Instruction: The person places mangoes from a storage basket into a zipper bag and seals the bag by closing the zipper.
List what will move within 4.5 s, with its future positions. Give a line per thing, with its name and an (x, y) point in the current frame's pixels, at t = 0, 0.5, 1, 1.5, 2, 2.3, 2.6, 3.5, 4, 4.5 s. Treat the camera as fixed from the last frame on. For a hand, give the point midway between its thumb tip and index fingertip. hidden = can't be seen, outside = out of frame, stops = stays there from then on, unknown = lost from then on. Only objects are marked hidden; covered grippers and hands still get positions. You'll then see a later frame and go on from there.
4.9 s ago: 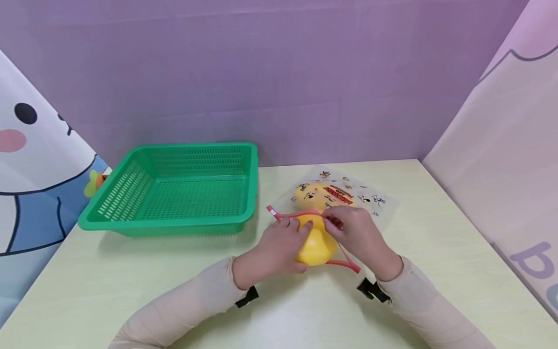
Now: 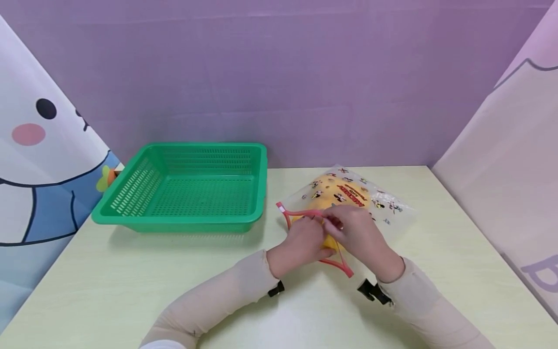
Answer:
left hand: (328, 243) (331, 239) (333, 237) (333, 237) (334, 235) (335, 235) (335, 235) (309, 241) (297, 223) (288, 213)
right hand: (320, 221) (317, 220) (318, 222) (318, 223) (317, 224) (320, 222) (321, 221) (329, 214) stops

